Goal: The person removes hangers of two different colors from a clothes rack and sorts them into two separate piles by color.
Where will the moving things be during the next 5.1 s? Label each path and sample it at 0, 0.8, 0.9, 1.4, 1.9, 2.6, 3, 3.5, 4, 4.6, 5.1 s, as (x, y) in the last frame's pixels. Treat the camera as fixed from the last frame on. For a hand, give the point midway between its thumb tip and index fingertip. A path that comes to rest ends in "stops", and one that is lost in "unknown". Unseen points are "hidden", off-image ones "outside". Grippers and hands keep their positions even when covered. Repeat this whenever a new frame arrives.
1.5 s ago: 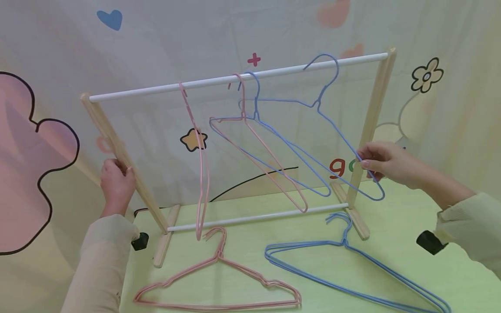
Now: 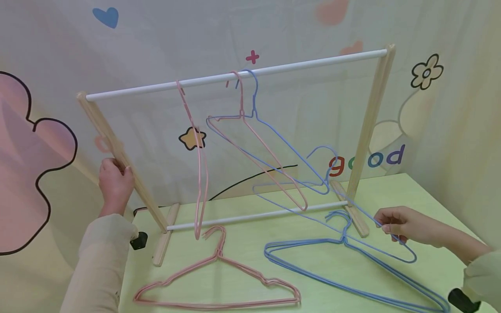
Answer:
blue wire hanger: (330, 207) (335, 238) (335, 241) (340, 248) (346, 259) (346, 262) hidden hidden hidden hidden hidden
right hand: (374, 224) (381, 250) (383, 252) (390, 258) (388, 260) (387, 261) (368, 237) (344, 194) (321, 166) (301, 156) (296, 158)

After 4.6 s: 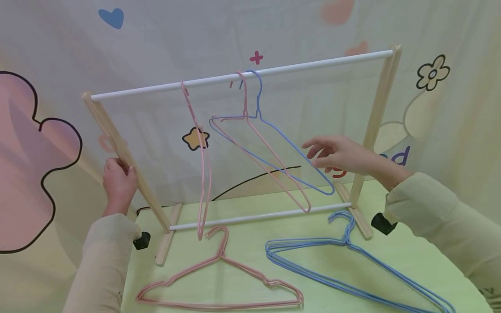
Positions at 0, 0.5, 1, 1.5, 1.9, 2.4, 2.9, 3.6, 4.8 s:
blue wire hanger: (265, 140) (264, 141) (270, 139) (278, 139) (283, 137) (279, 125) (279, 122) (279, 153) (275, 168)
right hand: (305, 157) (299, 159) (307, 156) (317, 151) (322, 149) (318, 145) (321, 153) (314, 178) (307, 187)

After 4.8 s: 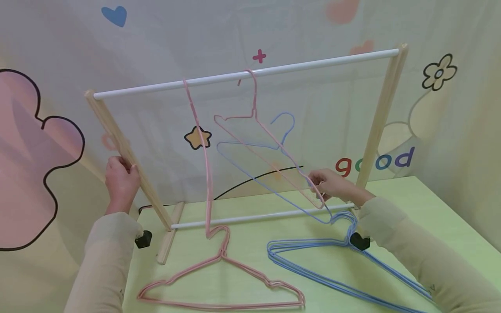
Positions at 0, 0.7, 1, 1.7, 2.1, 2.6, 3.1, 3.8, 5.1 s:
blue wire hanger: (277, 168) (305, 199) (316, 212) (335, 239) (343, 246) (350, 259) (352, 265) hidden hidden
right hand: (309, 187) (345, 211) (357, 223) (380, 245) (391, 256) (398, 264) (397, 268) (360, 218) (294, 158)

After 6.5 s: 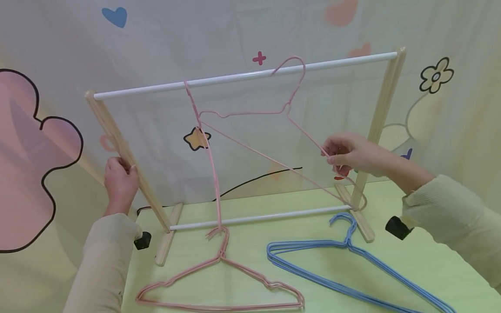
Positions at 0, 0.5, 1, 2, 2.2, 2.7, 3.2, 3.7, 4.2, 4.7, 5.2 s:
pink wire hanger: (284, 143) (298, 170) (284, 198) (241, 259) (237, 263) (218, 279) (218, 281) (221, 283) (221, 284) hidden hidden
right hand: (322, 160) (337, 180) (325, 201) (287, 246) (282, 250) (266, 261) (260, 266) (262, 269) (264, 263) (250, 227) (241, 198)

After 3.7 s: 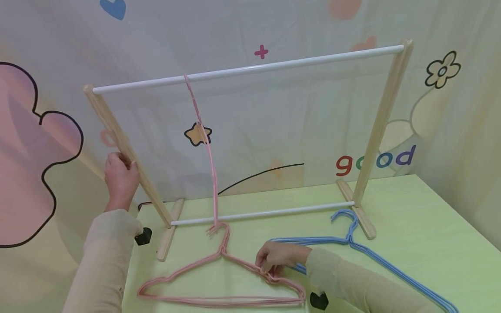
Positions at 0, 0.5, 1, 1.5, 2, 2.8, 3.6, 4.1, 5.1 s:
pink wire hanger: (211, 157) (211, 157) (211, 157) (211, 157) (211, 157) (212, 159) (216, 150) (234, 169) (245, 225)
right hand: (263, 265) (265, 260) (251, 224) (242, 195) (232, 172) (214, 165) (245, 170) (275, 186) (284, 223)

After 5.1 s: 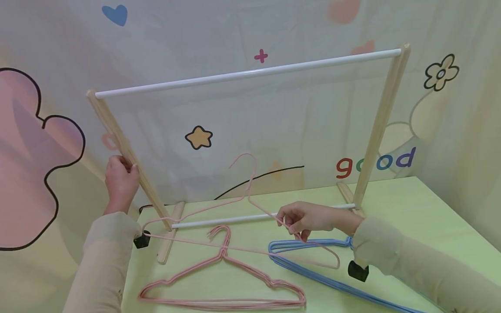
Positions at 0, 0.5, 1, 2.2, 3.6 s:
pink wire hanger: (245, 228) (252, 223) (242, 247) (218, 281) (222, 283)
right hand: (284, 225) (287, 224) (278, 240) (256, 266) unknown

